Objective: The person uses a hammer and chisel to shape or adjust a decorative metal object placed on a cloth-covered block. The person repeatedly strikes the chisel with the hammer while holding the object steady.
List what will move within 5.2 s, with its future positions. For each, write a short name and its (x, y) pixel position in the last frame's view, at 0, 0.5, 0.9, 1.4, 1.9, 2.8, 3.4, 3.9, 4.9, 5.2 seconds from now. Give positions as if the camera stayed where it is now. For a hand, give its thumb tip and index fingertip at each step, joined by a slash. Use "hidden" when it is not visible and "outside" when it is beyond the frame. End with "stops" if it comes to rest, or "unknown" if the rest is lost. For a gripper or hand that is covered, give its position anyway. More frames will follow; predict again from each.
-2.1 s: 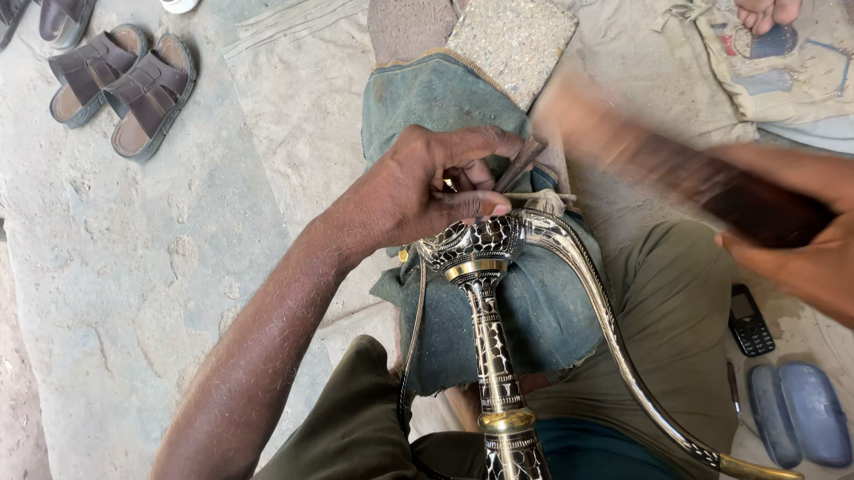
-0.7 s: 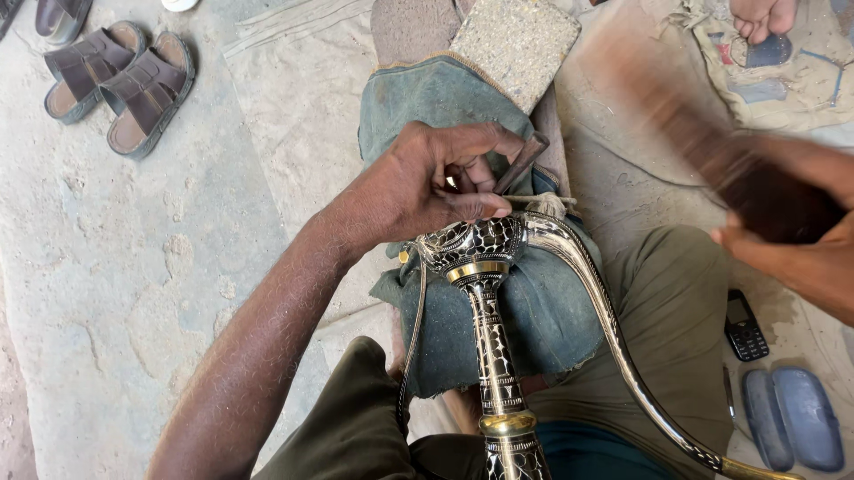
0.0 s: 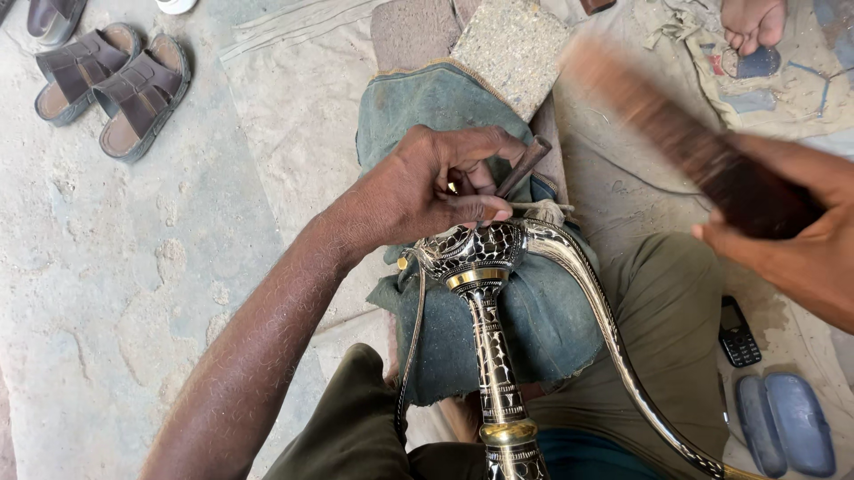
dark wooden mallet stick: (701, 153) (815, 152) (814, 137) (821, 122) (781, 151) (759, 165) (640, 326) (672, 278) (694, 203) (647, 222)
small steel chisel: (518, 173) (506, 163) (514, 164) (513, 159) (500, 173) (500, 171) (541, 200) (544, 196) (538, 208) (543, 207)
left hand: (512, 215)/(533, 148) (504, 203)/(516, 139) (506, 203)/(520, 134) (505, 201)/(513, 135) (500, 216)/(504, 165) (515, 207)/(527, 152) (520, 225)/(544, 180) (539, 226)/(539, 199) (534, 237)/(537, 195) (536, 235)/(545, 193)
right hand: (713, 226)/(738, 180) (754, 165)/(762, 142) (721, 177)/(744, 175) (732, 176)/(755, 115) (714, 217)/(742, 191) (718, 258)/(750, 180) (611, 339)/(614, 312) (632, 339)/(641, 304) (670, 280)/(696, 258) (658, 289)/(671, 268)

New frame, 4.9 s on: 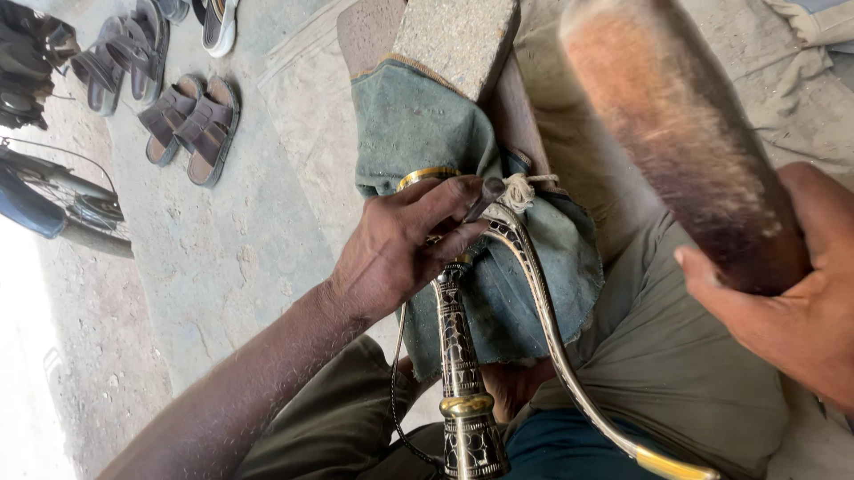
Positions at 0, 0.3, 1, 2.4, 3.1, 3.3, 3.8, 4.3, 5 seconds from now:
dark wooden mallet stick: (701, 160) (653, 190) (807, 192) (632, 266) (640, 277) (631, 273) (677, 271) (641, 275) (730, 262)
small steel chisel: (480, 205) (482, 205) (480, 215) (501, 229) (506, 232) (507, 232) (507, 238) (516, 234) (463, 217)
left hand: (481, 236)/(478, 192) (479, 235)/(481, 190) (478, 239)/(484, 195) (489, 259)/(516, 216) (495, 254)/(526, 213) (495, 257)/(529, 217) (489, 262)/(534, 222) (490, 253)/(529, 217) (454, 253)/(470, 209)
right hand: (681, 259)/(709, 230) (677, 269)/(690, 243) (710, 265)/(721, 258) (640, 334)/(675, 310) (631, 338)/(665, 321) (619, 336)/(655, 321) (629, 338)/(667, 319) (632, 337)/(666, 319) (682, 344)/(699, 311)

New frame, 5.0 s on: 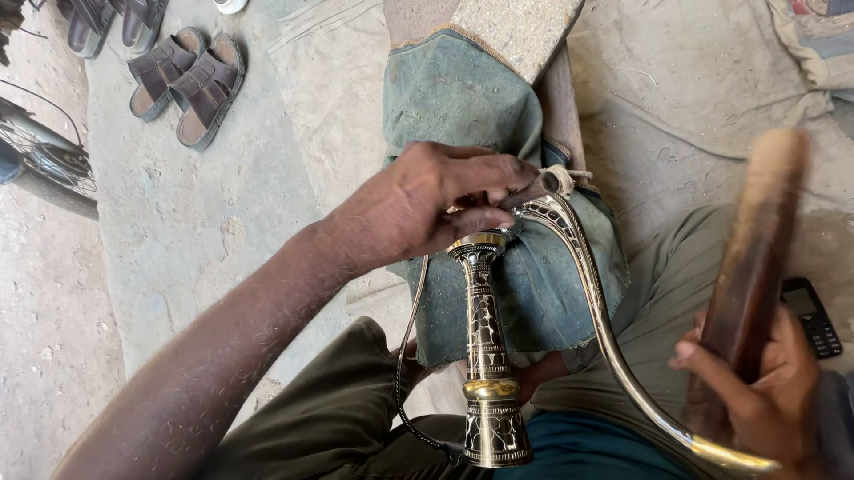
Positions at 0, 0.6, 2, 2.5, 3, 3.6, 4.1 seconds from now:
dark wooden mallet stick: (745, 280) (677, 256) (761, 174) (812, 116) (688, 255) hidden hidden
small steel chisel: (528, 193) (527, 209) (525, 135) (539, 136) (405, 114) (474, 456) (501, 479)
left hand: (514, 229)/(536, 186) (515, 238)/(551, 194) (528, 172)/(535, 122) (535, 175)/(539, 125) (425, 163)/(420, 146) (445, 457)/(458, 437) (454, 471)/(434, 476)
right hand: (689, 353)/(708, 323) (667, 314)/(703, 297) (692, 245)/(712, 208) (730, 218)/(752, 191) (688, 323)/(712, 254) (646, 311)/(597, 291) (650, 350)/(594, 309)

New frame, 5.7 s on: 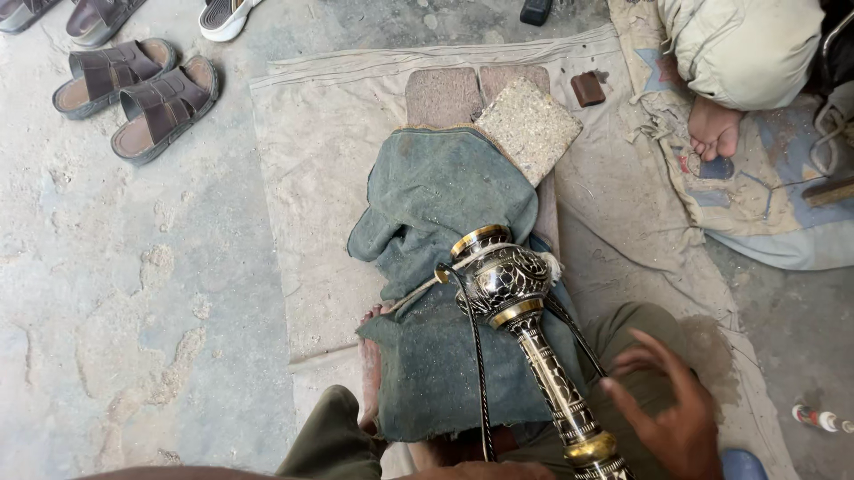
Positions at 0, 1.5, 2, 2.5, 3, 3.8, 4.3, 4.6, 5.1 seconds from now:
dark wooden mallet stick: hidden hidden hidden (660, 361) (800, 389) outside (698, 76) (677, 31) (655, 46)
small steel chisel: hidden (270, 310) (293, 350) (331, 236) (500, 213) (510, 181) (498, 176) (490, 177) (493, 181)
left hand: outside (282, 320)/(303, 319) (303, 353)/(304, 337) (357, 257)/(355, 236) (505, 249)/(514, 218) (509, 215)/(520, 162) (499, 208)/(500, 154) (492, 205)/(497, 153) (496, 208)/(502, 158)
right hand: (630, 387)/(636, 345) (587, 307)/(583, 288) (541, 313)/(543, 304) (691, 379)/(691, 348) (775, 374)/(791, 361) (769, 347)/(796, 310) (787, 154)/(747, 103) (710, 112)/(653, 65) (678, 124)/(634, 87)

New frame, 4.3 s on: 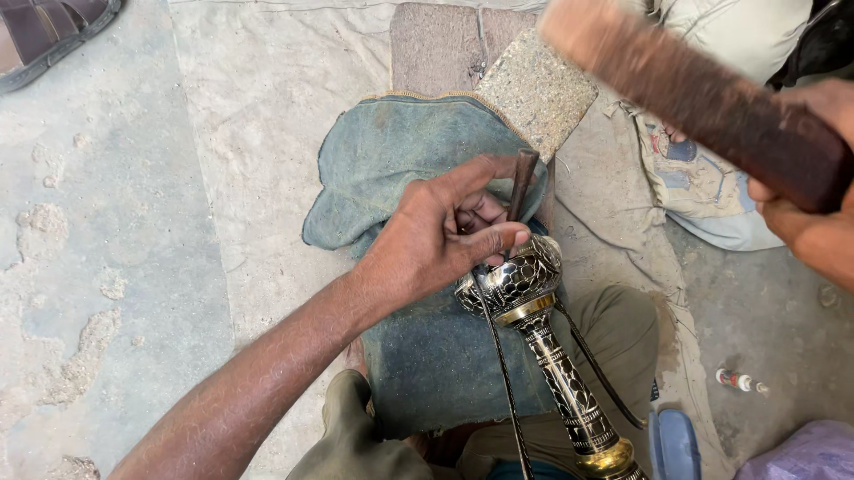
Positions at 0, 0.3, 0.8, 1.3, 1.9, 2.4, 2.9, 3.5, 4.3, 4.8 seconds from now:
dark wooden mallet stick: (714, 107) (733, 64) (707, 77) (692, 83) (704, 86) (817, 107) (783, 100) (787, 109) (794, 166) (725, 148)
small steel chisel: (518, 197) (507, 197) (509, 201) (518, 200) (519, 199) (517, 203) (515, 202) (519, 199) (543, 192) (555, 195)
left hand: (518, 236)/(520, 171) (511, 232)/(514, 167) (513, 235)/(519, 173) (520, 239)/(528, 180) (518, 240)/(527, 175) (519, 243)/(521, 181) (517, 242)/(524, 171) (517, 245)/(530, 169) (540, 236)/(544, 178) (549, 242)/(556, 181)
right hand: (780, 202)/(760, 147) (743, 159)/(700, 97) (712, 167)/(674, 116) (674, 170)/(661, 119) (684, 172)/(667, 126) (749, 204)/(732, 159) (723, 186)/(717, 131) (751, 215)/(751, 169) (738, 300)/(736, 261) (744, 244)/(768, 188)

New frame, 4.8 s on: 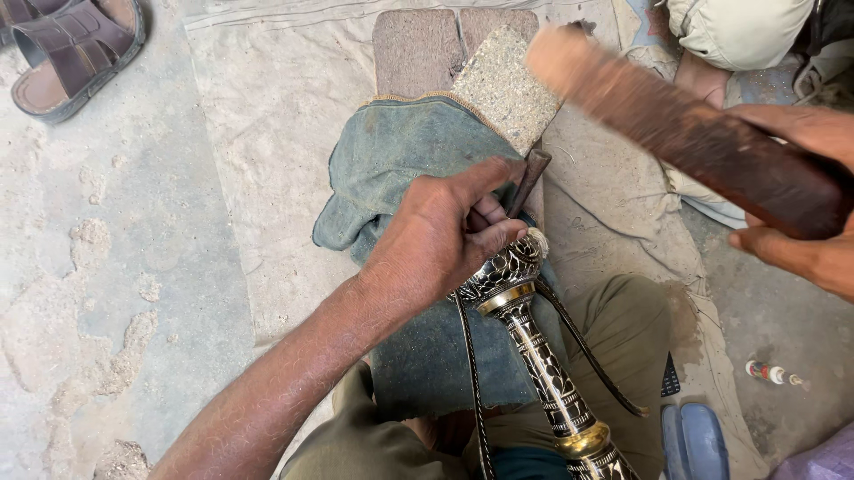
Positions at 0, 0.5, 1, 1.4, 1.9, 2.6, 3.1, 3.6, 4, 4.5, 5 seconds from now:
dark wooden mallet stick: (701, 140) (717, 150) (695, 166) (764, 92) (739, 92) (620, 150) (605, 129) (604, 128) (609, 149) (734, 94) (673, 140)
small steel chisel: (524, 189) (527, 189) (524, 192) (507, 190) (500, 193) (500, 196) (504, 202) (509, 196) (515, 194) (508, 200) (508, 196)
left hand: (521, 234)/(524, 176) (525, 235)/(524, 179) (522, 237)/(518, 177) (515, 233)/(506, 178) (509, 232)/(497, 185) (508, 236)/(498, 183) (511, 239)/(507, 184) (516, 241)/(514, 179) (515, 242)/(512, 185) (514, 241)/(514, 177) (511, 241)/(508, 187)
right hand: (726, 233)/(743, 177) (747, 229)/(723, 133) (748, 226)/(706, 150) (732, 195)/(711, 129) (721, 199)/(683, 100) (704, 192)/(659, 94) (686, 199)/(647, 105) (677, 201)/(638, 106) (674, 203)/(636, 110) (686, 166)/(672, 89) (700, 210)/(676, 121)

